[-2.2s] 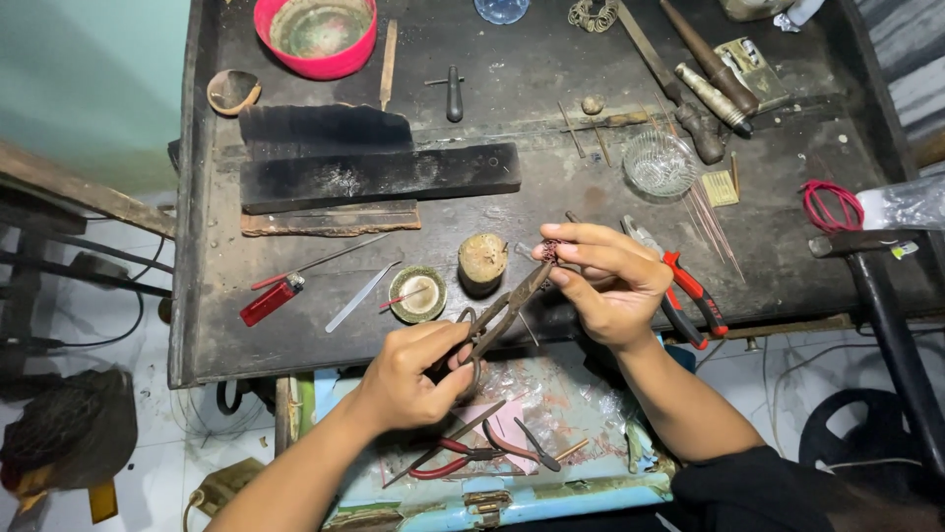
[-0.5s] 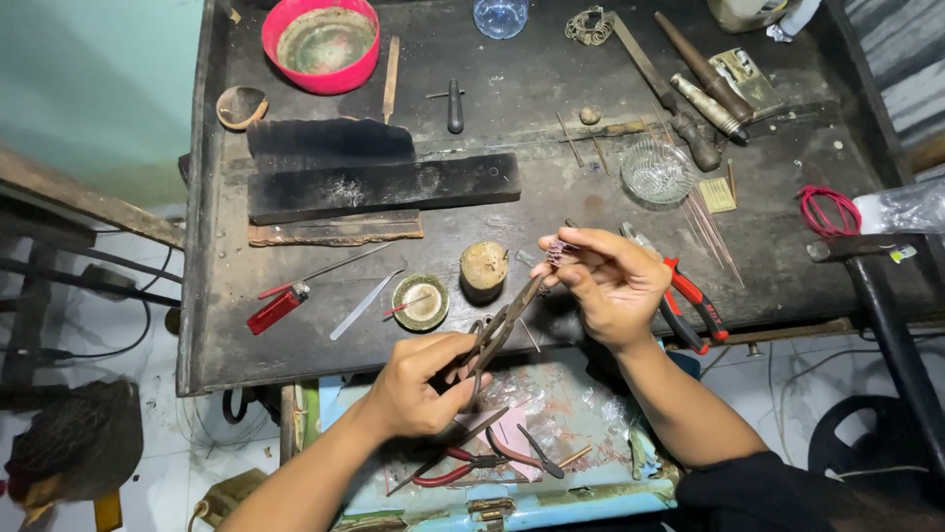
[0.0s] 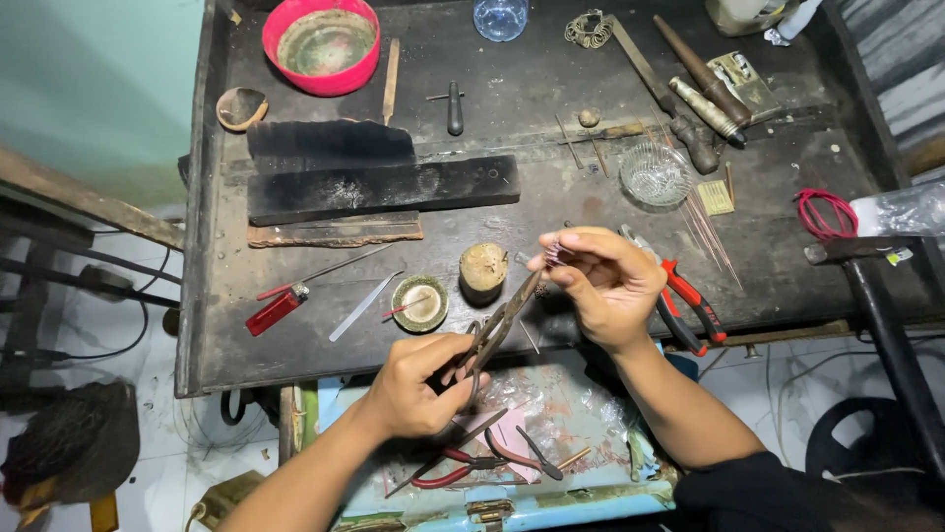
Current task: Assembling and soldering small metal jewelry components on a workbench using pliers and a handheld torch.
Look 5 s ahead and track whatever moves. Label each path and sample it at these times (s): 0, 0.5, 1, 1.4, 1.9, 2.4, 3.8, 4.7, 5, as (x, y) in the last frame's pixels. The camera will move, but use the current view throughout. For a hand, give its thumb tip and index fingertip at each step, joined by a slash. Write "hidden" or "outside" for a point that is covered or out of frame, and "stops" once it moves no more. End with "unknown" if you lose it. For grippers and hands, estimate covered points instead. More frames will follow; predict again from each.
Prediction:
rusty metal shears: (501, 324) (504, 325) (495, 349) (505, 383) (513, 416) stops
small copper wire jewelry piece: (555, 254) (561, 257) (555, 259) (559, 255) (532, 286) (475, 364) (471, 380) stops
left hand: (484, 374)/(473, 368) (486, 377)/(477, 367) (484, 413)/(501, 404) (474, 424)/(492, 418) (492, 421)/(473, 414) (449, 356)/(452, 348) (450, 369)/(453, 355) stops
right hand: (556, 271)/(563, 245) (561, 269)/(572, 247) (540, 285)/(567, 259) (566, 279)/(573, 249) (522, 309)/(538, 273) (461, 391)/(476, 351) (459, 403)/(475, 368) stops

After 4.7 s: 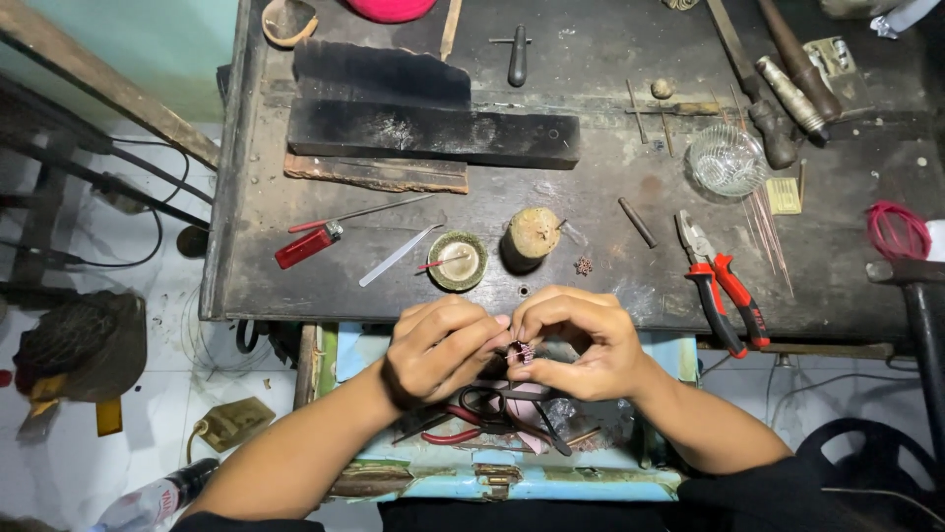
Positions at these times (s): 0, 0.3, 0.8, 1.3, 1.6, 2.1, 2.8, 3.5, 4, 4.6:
small copper wire jewelry piece: (521, 352) (521, 351) (522, 340) (585, 264) (603, 252) (618, 230) (612, 236) (590, 245) (579, 253) (582, 260)
left hand: (500, 337)/(504, 327) (502, 335)/(505, 327) (499, 319)/(500, 309) (519, 336)/(520, 313) (539, 354)/(538, 327) (554, 364)/(563, 339) (551, 358)/(557, 340) stops
right hand: (506, 370)/(522, 341) (507, 370)/(522, 341) (509, 357)/(525, 330) (564, 281)/(624, 258) (582, 267)/(638, 255) (614, 246)/(634, 222) (611, 252)/(632, 224) (610, 250)/(601, 234) (565, 275)/(590, 238) (565, 282)/(611, 227)

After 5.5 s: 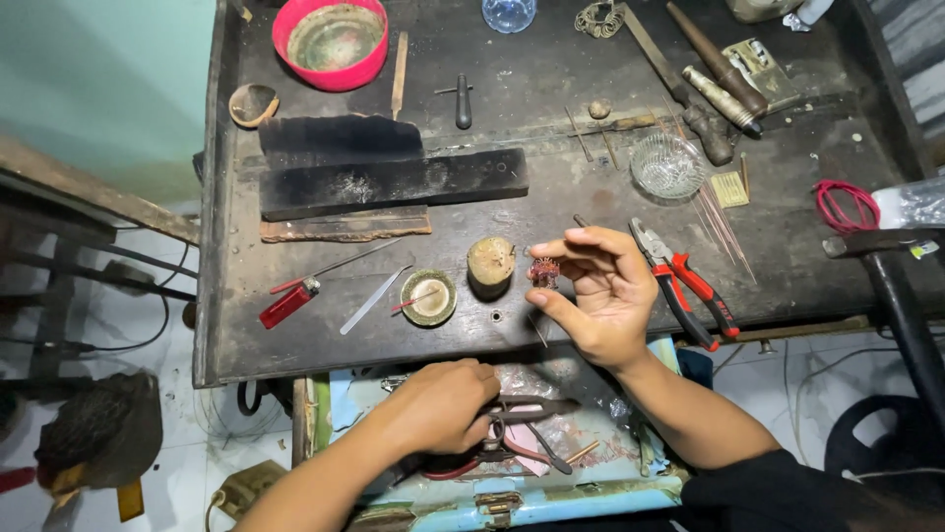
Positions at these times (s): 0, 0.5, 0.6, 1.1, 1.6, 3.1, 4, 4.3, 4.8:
rusty metal shears: (517, 409) (496, 384) (497, 362) (507, 330) (506, 322) (506, 320) (489, 325) (489, 327) (488, 315)
small copper wire jewelry piece: (543, 272) (552, 269) (556, 269) (567, 270) (569, 264) (565, 263) (567, 249) (575, 198) (551, 228)
left hand: (486, 419)/(481, 401) (501, 442)/(496, 408) (499, 410)/(503, 390) (493, 382)/(488, 357) (468, 363)/(470, 347) (465, 366)/(460, 366) (486, 366)/(481, 356) (486, 367)/(480, 356) (487, 359)/(477, 346)
right hand: (534, 296)/(573, 237) (550, 289)/(568, 262) (554, 291)/(573, 265) (558, 292)/(585, 271) (563, 289)/(585, 269) (559, 286)/(578, 266) (559, 266)/(588, 232) (571, 204)/(570, 182) (557, 241)/(548, 206)

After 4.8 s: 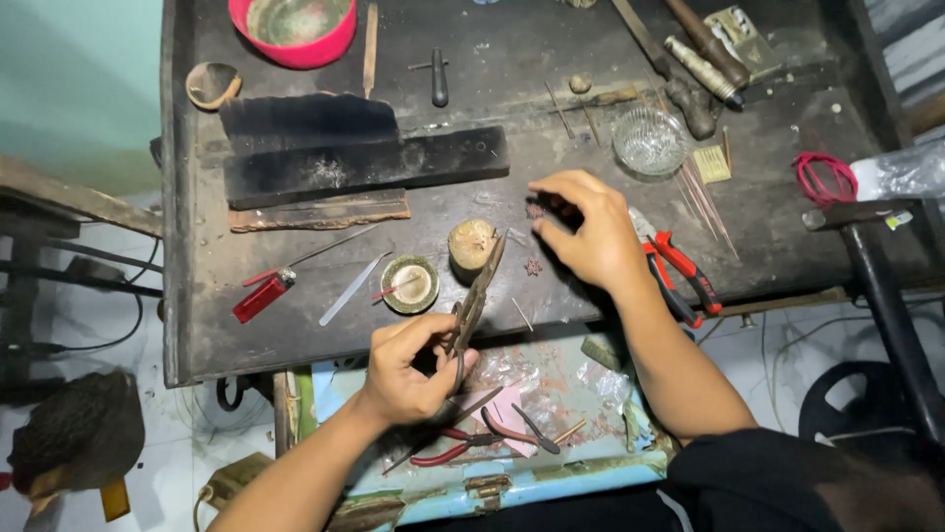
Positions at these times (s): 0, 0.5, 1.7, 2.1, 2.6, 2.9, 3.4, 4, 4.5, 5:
rusty metal shears: (472, 303) (517, 393) (494, 399) (494, 399) (494, 399) (494, 399) (494, 399) hidden hidden hidden
small copper wire jewelry piece: (534, 211) (529, 202) (372, 153) (350, 157) (325, 162) stops
light blue workbench drawer: (477, 423) (477, 423) (477, 423) (477, 423) (477, 423) (493, 404) (484, 404) (478, 381) stops
left hand: (473, 348)/(462, 335) (480, 412)/(467, 393) (492, 381)/(470, 369) (491, 373)/(469, 365) (481, 374)/(467, 371) (373, 295)/(380, 303) (134, 304)/(121, 300) (132, 310)/(138, 301) (170, 258)/(176, 258) (157, 291)/(158, 269)
right hand: (541, 224)/(531, 189) (530, 207)/(522, 172) (376, 163)/(363, 146) (328, 167)/(309, 154) (488, 228)/(488, 226) (482, 461)/(470, 457) (436, 474)/(449, 463) (452, 425)/(461, 394) (443, 436)/(449, 394) (444, 441)/(444, 391)

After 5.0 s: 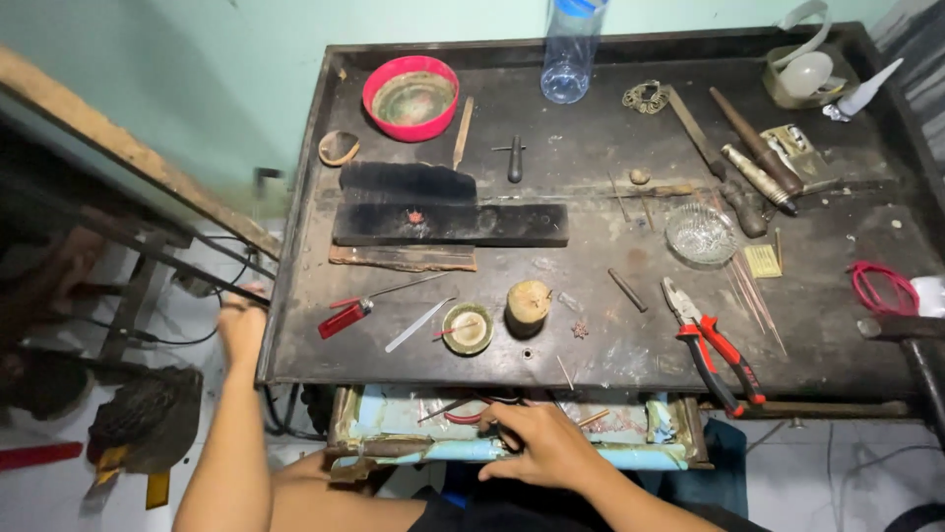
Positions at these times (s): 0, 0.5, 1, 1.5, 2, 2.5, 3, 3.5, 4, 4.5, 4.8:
long-necked metal soldering torch: hidden (242, 415) (368, 403) (489, 366) (471, 384) (461, 375) (455, 366) (446, 359) (402, 337) (383, 334) (389, 336)
red lighter: (344, 318) (344, 318) (344, 318) (365, 313) (412, 308) (433, 292) (384, 312) (420, 319) (325, 330) stops
left hand: (257, 303)/(262, 286) (288, 440)/(300, 438) (352, 418)/(385, 396) (361, 324)/(364, 305) (404, 266)/(422, 306) (424, 269)/(446, 281) (371, 285)/(402, 307) (405, 312)/(428, 315) (397, 371)/(404, 357) (380, 370)/(373, 332) (388, 372)/(386, 329)
right hand: (478, 480)/(484, 432) (360, 522)/(357, 465) (403, 441)/(386, 431) (494, 438)/(509, 366) (469, 457)/(483, 382) (456, 453)/(476, 370) (442, 439)/(464, 355) (433, 430)/(456, 347) (405, 432)/(424, 337) (385, 499)/(393, 490) (388, 499)/(394, 490)

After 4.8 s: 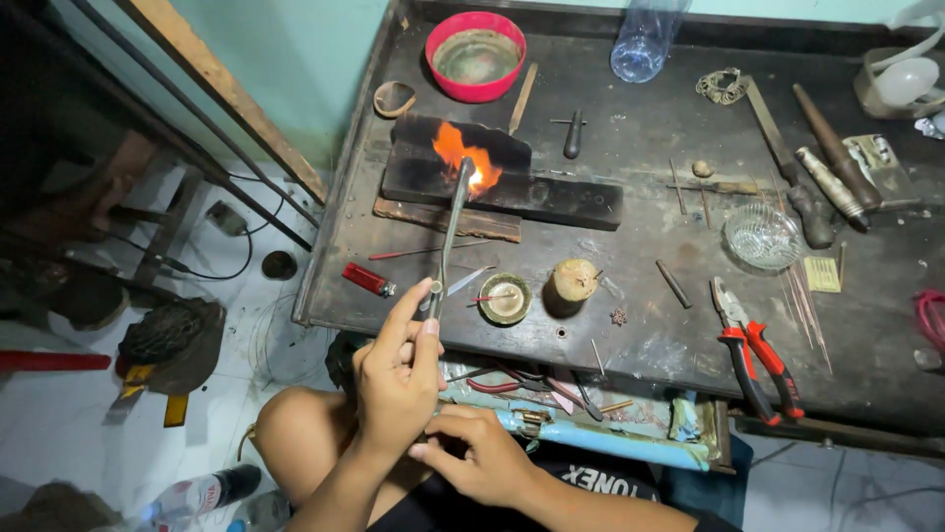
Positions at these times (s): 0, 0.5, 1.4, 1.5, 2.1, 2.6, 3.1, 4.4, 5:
long-necked metal soldering torch: (434, 291) (426, 286) (421, 275) (419, 271) (418, 281) (419, 281) (423, 283) (426, 279) (423, 271)
left hand: (429, 326)/(431, 284) (418, 322)/(420, 282) (415, 314)/(415, 271) (413, 310)/(415, 269) (409, 318)/(409, 276) (410, 319)/(409, 277) (414, 320)/(415, 278) (415, 315)/(420, 271) (413, 309)/(419, 266)
right hand: (411, 450)/(416, 443) (409, 458)/(410, 436) (460, 442)/(452, 421) (495, 421)/(489, 412) (525, 410)/(519, 410) (520, 410)/(515, 412) (517, 414)/(513, 415) (512, 416)/(509, 418) (510, 419)/(508, 418)

